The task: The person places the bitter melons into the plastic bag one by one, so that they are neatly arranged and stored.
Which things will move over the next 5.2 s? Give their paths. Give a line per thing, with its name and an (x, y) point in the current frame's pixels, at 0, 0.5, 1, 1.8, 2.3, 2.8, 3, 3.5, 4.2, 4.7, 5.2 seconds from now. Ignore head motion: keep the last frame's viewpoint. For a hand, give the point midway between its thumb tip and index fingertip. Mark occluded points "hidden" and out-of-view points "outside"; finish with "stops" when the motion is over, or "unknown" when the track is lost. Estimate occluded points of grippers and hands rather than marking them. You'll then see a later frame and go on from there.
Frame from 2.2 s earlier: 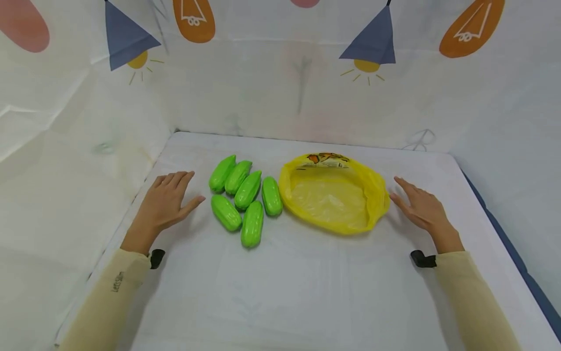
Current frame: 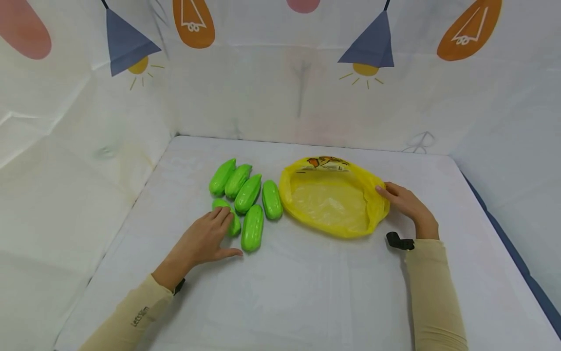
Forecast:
green bitter melon: (228, 217) (225, 219) (217, 219) (234, 211) (256, 199) (273, 188) (278, 186) (293, 183) (307, 181) (318, 182) (317, 191)
left hand: (236, 239) (228, 228) (217, 227) (233, 218) (256, 206) (275, 195) (280, 193) (296, 190) (312, 189) (323, 190) (323, 193)

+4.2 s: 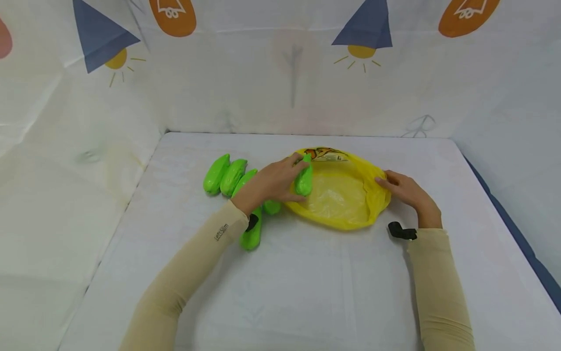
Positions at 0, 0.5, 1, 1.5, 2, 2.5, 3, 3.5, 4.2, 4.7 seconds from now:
green bitter melon: (304, 176) (316, 176) (315, 185) stops
left hand: (309, 183) (321, 184) (321, 187) (319, 190) (318, 190) (317, 186) (310, 184) (305, 188) (267, 215) (258, 224)

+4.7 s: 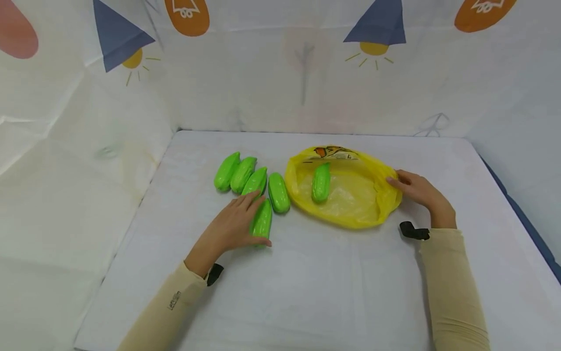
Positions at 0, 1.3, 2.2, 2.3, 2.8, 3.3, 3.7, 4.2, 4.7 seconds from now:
green bitter melon: (261, 223) (260, 223) (268, 210) (271, 207) (287, 197) (299, 190) (308, 183) (317, 180) (329, 179)
left hand: (267, 221) (261, 229) (269, 214) (272, 212) (289, 200) (301, 194) (309, 187) (321, 184) (332, 182)

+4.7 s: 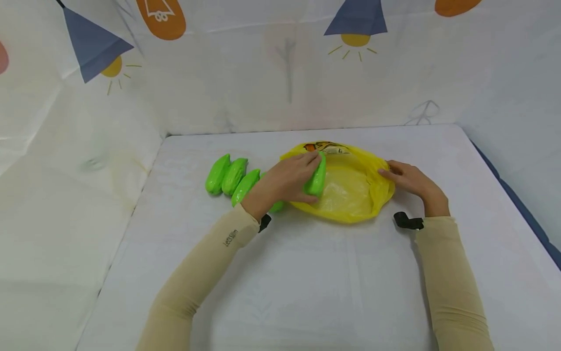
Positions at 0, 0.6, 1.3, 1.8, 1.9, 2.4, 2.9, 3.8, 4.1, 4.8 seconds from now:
green bitter melon: (316, 175) (329, 177) (336, 183) stops
left hand: (322, 179) (335, 181) (342, 187) (344, 190) (344, 189) (343, 189) (323, 177) (266, 182) (241, 174) (223, 176)

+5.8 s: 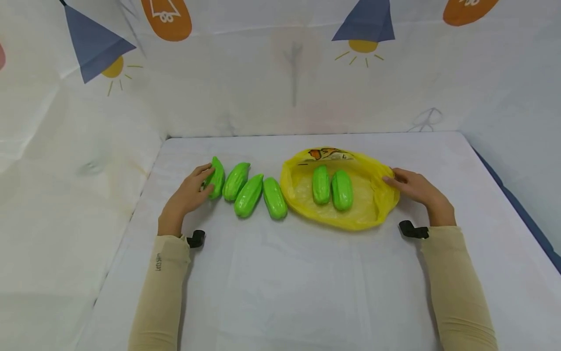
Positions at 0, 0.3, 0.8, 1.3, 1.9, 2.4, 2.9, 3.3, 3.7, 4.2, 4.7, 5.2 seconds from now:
green bitter melon: (215, 179) (215, 179) (216, 180) (216, 179) (208, 180) (211, 181) (209, 175) (220, 172) (232, 169) (252, 176) (268, 168) (291, 163)
left hand: (212, 175) (212, 178) (214, 182) (217, 183) (205, 182) (211, 183) (207, 176) (221, 174) (233, 173) (252, 179) (270, 171) (294, 168)

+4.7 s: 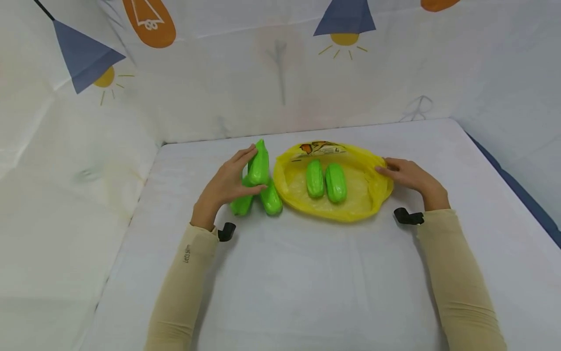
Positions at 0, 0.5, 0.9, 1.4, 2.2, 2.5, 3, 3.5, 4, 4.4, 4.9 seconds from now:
green bitter melon: (259, 165) (280, 158) (304, 161) (333, 166) (357, 176) (358, 180) (357, 182) stops
left hand: (261, 167) (283, 162) (307, 165) (338, 169) (364, 180) (364, 185) unknown

